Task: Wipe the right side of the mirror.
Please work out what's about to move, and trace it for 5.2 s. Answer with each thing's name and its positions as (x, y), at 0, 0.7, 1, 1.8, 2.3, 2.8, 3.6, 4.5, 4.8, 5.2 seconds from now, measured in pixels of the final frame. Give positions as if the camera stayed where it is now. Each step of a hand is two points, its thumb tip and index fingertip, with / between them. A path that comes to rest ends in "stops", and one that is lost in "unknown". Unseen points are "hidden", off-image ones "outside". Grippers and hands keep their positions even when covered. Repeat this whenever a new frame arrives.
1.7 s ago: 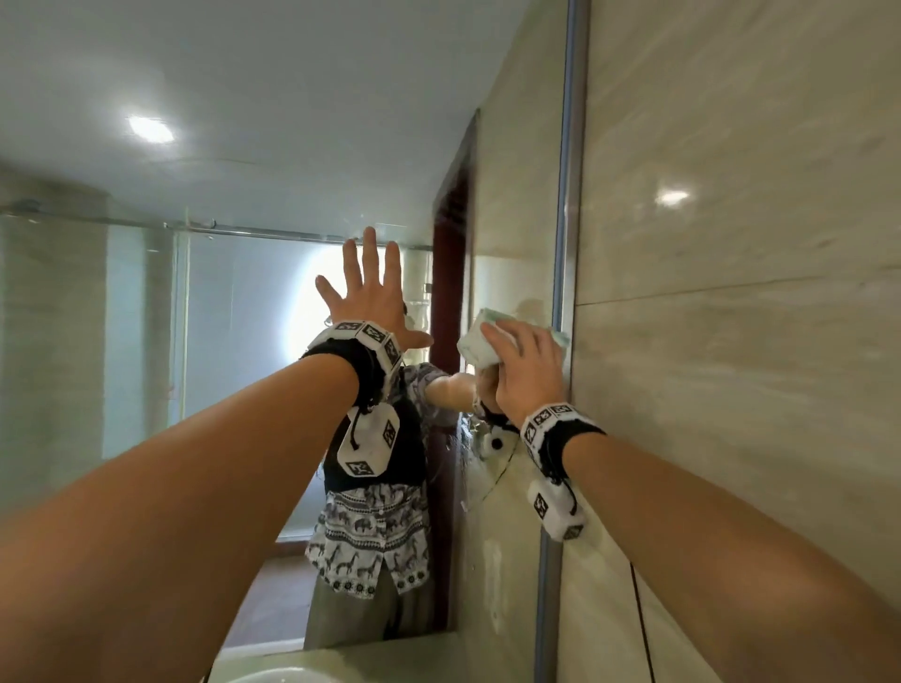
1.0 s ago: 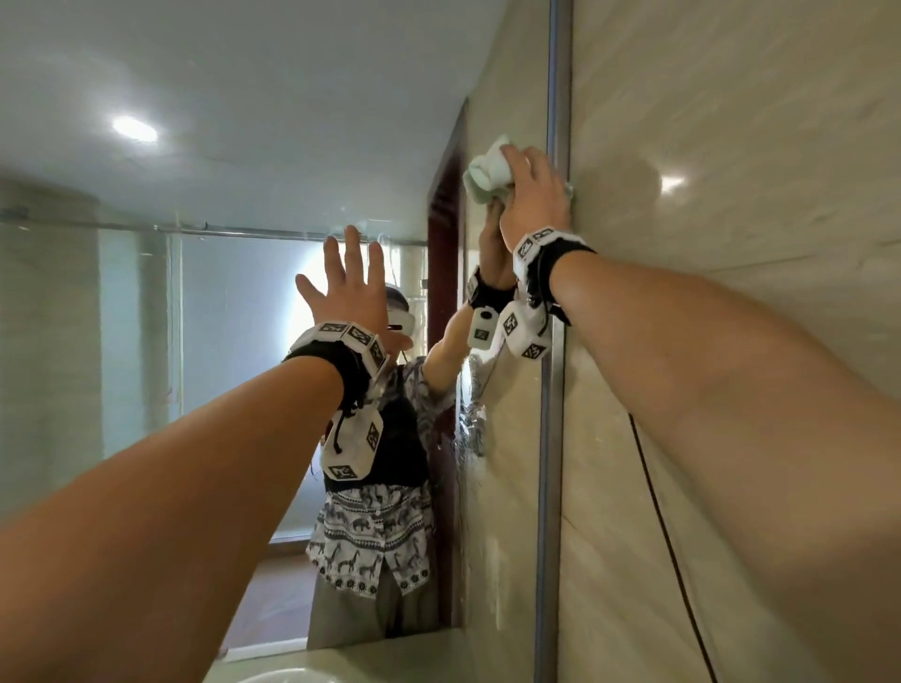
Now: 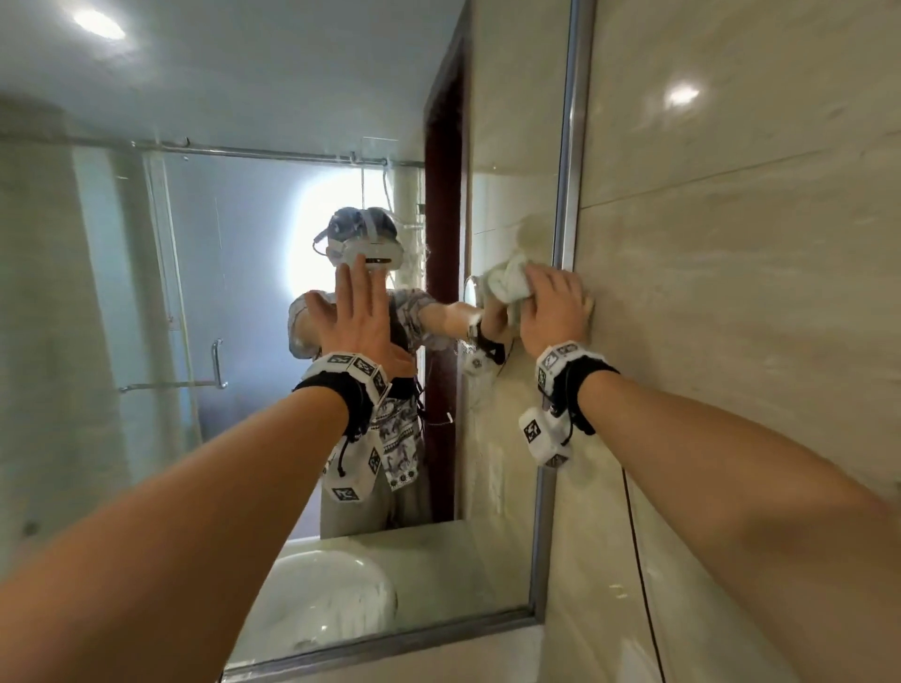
pale green-white towel: (518, 280) (488, 291) (493, 395) (507, 323) (504, 405) (485, 262) (465, 417) (447, 432) (461, 484) (498, 367)
left hand: (417, 363)/(374, 265) (411, 376)/(373, 272) (405, 375)/(371, 284) (407, 403)/(372, 309) (407, 410)/(376, 322) (409, 428)/(376, 330) (410, 431)/(382, 349) (428, 441)/(381, 363) (419, 445)/(388, 370) (434, 489)/(410, 403)
right hand: (529, 297)/(526, 265) (488, 313)/(492, 280) (506, 424)/(498, 385) (523, 349)/(514, 313) (520, 415)/(510, 389) (495, 283)/(493, 244) (486, 424)/(462, 395) (461, 454)/(448, 420) (481, 494)/(462, 470) (518, 384)/(505, 352)

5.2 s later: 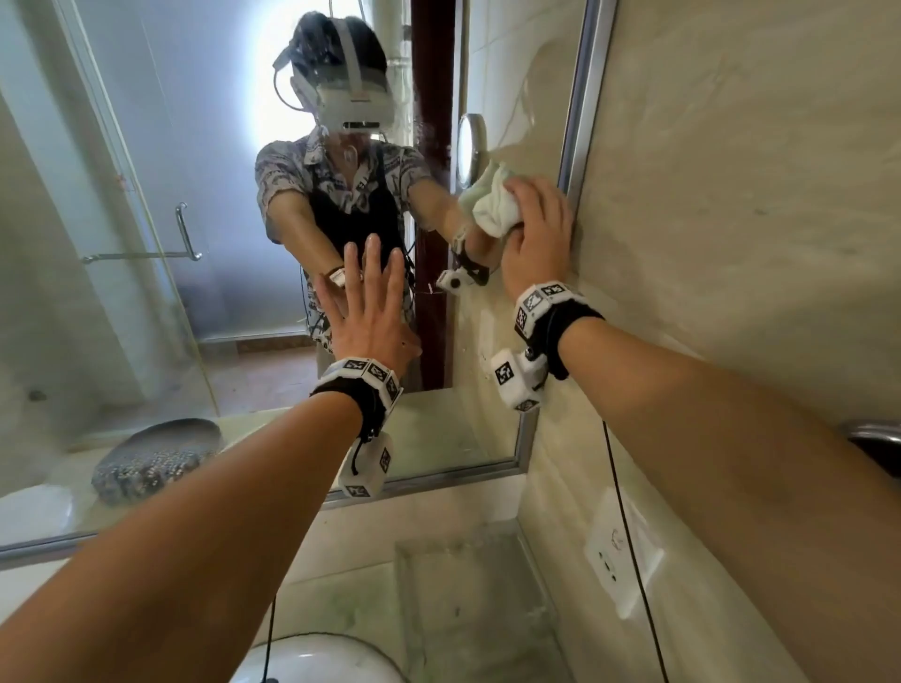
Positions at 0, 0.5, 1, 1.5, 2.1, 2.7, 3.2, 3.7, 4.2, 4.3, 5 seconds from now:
pale green-white towel: (498, 208) (492, 322) (493, 358) (474, 302) (460, 410) (490, 365) (489, 439) (457, 442) (485, 393) (468, 405) (419, 481)
left hand: (422, 350)/(391, 253) (427, 345)/(391, 256) (424, 354)/(393, 269) (423, 363)/(391, 298) (421, 376)/(390, 301) (431, 404)/(405, 336) (430, 402)/(404, 337) (385, 411)/(376, 342) (364, 388)/(302, 339) stops
right hand: (522, 230)/(508, 190) (505, 343)/(502, 309) (508, 378)/(503, 350) (493, 321)/(480, 287) (477, 437)/(460, 404) (507, 385)/(500, 361) (488, 460)/(500, 440) (459, 449)/(466, 435) (487, 411)/(501, 386) (473, 421)/(483, 394) (432, 499)/(422, 473)

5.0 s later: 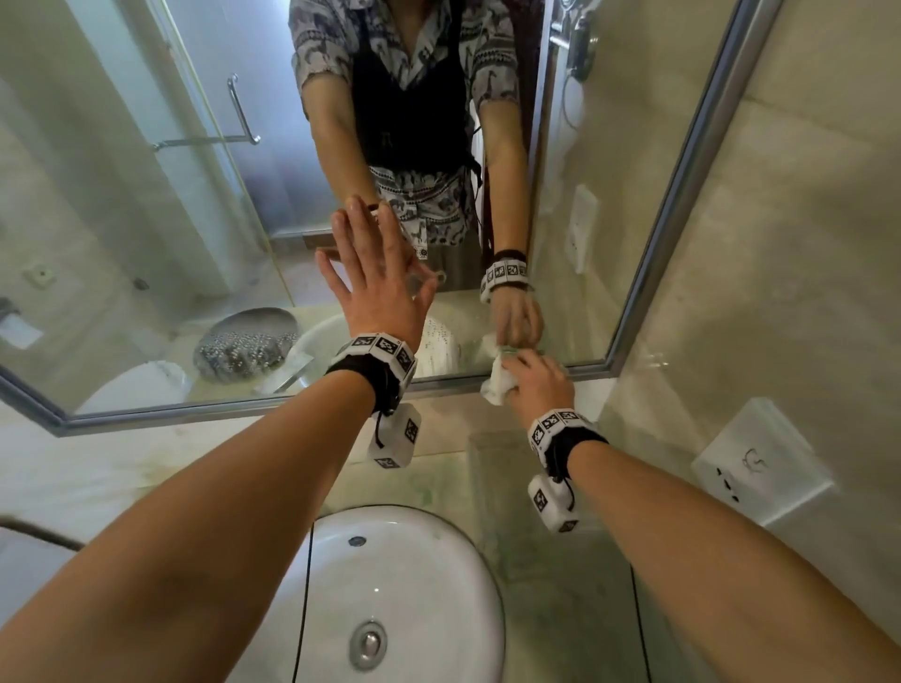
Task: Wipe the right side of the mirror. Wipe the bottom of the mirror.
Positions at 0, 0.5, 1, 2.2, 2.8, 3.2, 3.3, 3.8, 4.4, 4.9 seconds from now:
pale green-white towel: (500, 377) (501, 279) (468, 349) (429, 304) (439, 396) (444, 294) (447, 268) (383, 363) (383, 391) (274, 405)
left hand: (442, 277)/(379, 214) (397, 283)/(343, 230) (397, 283)/(344, 232) (364, 287)/(310, 229) (361, 288)/(308, 227) (323, 288)/(263, 232) (319, 276)/(255, 224) (321, 278)/(266, 229) (303, 332)/(293, 291) (253, 383)/(248, 373)
right hand: (513, 397)/(503, 370) (514, 302)/(513, 268) (491, 355)/(470, 342) (444, 313)/(437, 290) (456, 403)/(430, 384) (459, 309)/(457, 274) (461, 288)/(466, 251) (411, 363)/(387, 351) (382, 394)/(370, 360) (282, 393)/(289, 357)

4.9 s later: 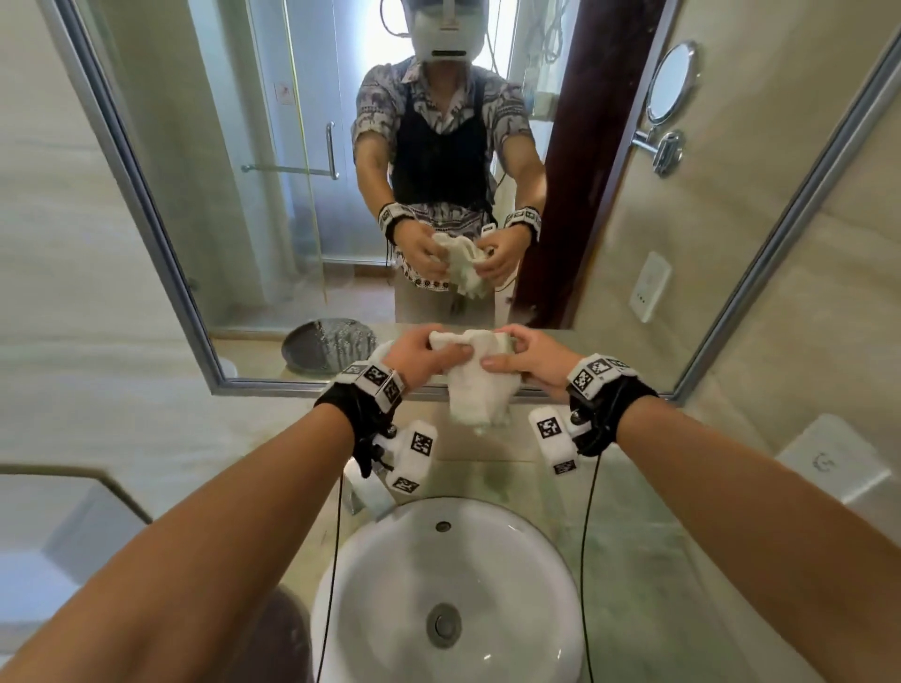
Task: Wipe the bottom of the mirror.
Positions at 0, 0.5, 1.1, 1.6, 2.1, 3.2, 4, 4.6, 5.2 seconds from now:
pale green-white towel: (477, 375) (437, 379) (443, 380) (460, 395) (452, 395) (486, 344) (607, 271) (543, 320) (504, 371)
left hand: (474, 354)/(465, 348) (427, 354)/(410, 346) (433, 341)/(438, 355) (427, 384)/(431, 391) (449, 359)/(457, 363) (477, 311)/(513, 352) (484, 307)/(444, 259) (490, 296)/(436, 258) (490, 295)/(436, 257)
right hand: (484, 367)/(483, 343) (458, 332)/(461, 342) (449, 343)/(440, 336) (506, 315)/(495, 319) (452, 375)/(447, 356) (499, 375)/(496, 339) (598, 301)/(616, 289) (546, 330)/(545, 328) (518, 380)/(508, 379)

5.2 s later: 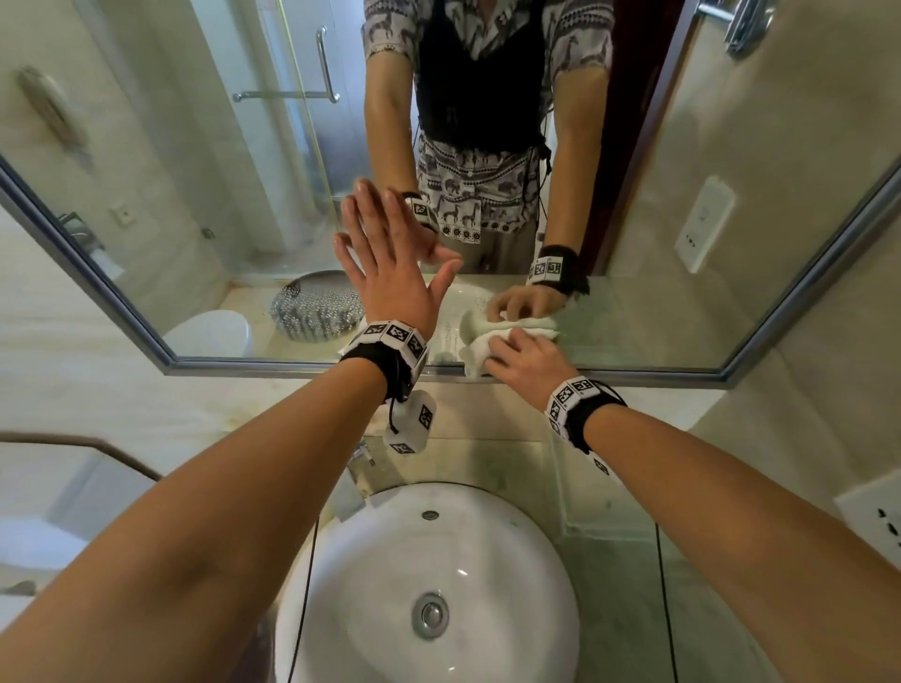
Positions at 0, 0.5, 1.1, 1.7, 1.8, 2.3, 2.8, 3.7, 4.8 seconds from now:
pale green-white towel: (491, 349) (493, 301) (467, 300) (436, 361) (433, 345) (402, 313) (413, 337) (381, 300) (372, 273)
left hand: (461, 255)/(383, 204) (397, 292)/(348, 225) (388, 265)/(329, 203) (383, 266)/(327, 205) (369, 271)/(322, 204) (333, 257)/(281, 194) (332, 259)/(284, 199) (250, 256)/(194, 206) (229, 327)/(170, 241)
right hand: (508, 361)/(497, 358) (511, 337)/(507, 317) (479, 322)/(466, 304) (466, 377)/(446, 367) (469, 374)/(446, 355) (427, 331)/(405, 312) (427, 365)/(423, 342) (381, 326)/(381, 304) (376, 294)/(386, 278)

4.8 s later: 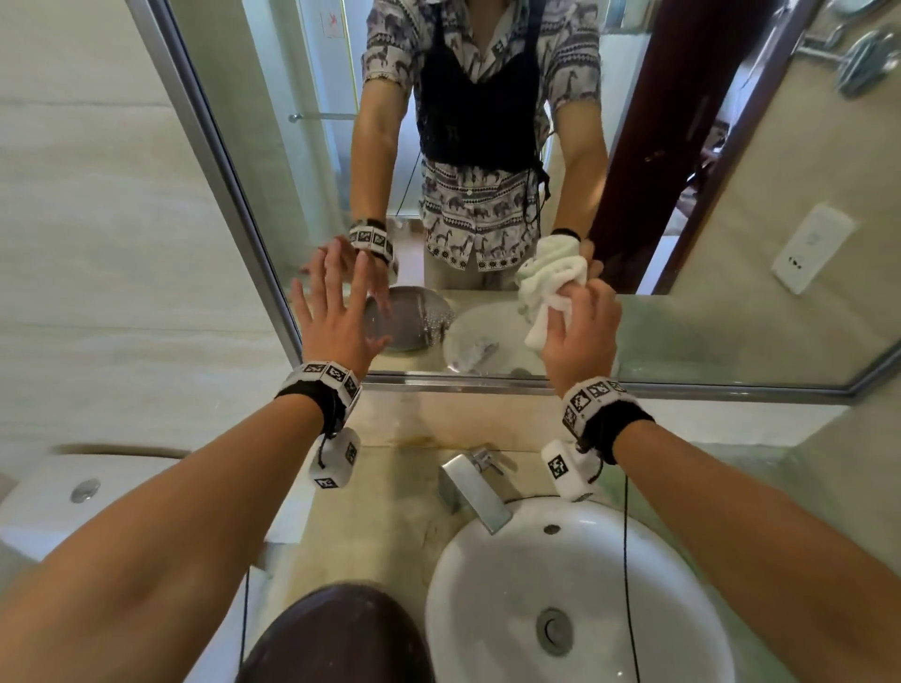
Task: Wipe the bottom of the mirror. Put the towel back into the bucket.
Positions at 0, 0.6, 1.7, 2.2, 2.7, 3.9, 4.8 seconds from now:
pale green-white towel: (552, 290) (448, 334) (426, 281) (421, 358) (416, 294) (354, 366) (304, 503)
left hand: (390, 340)/(357, 257) (391, 343)/(360, 260) (345, 353)/(309, 263) (349, 342)/(310, 260) (348, 343)/(308, 261) (298, 356)/(272, 279) (295, 455)/(304, 441)
right hand: (556, 310)/(565, 295) (470, 346)/(449, 336) (446, 296)/(433, 265) (452, 374)/(420, 352) (430, 307)/(429, 275) (377, 366)/(356, 360) (303, 484)/(311, 441)

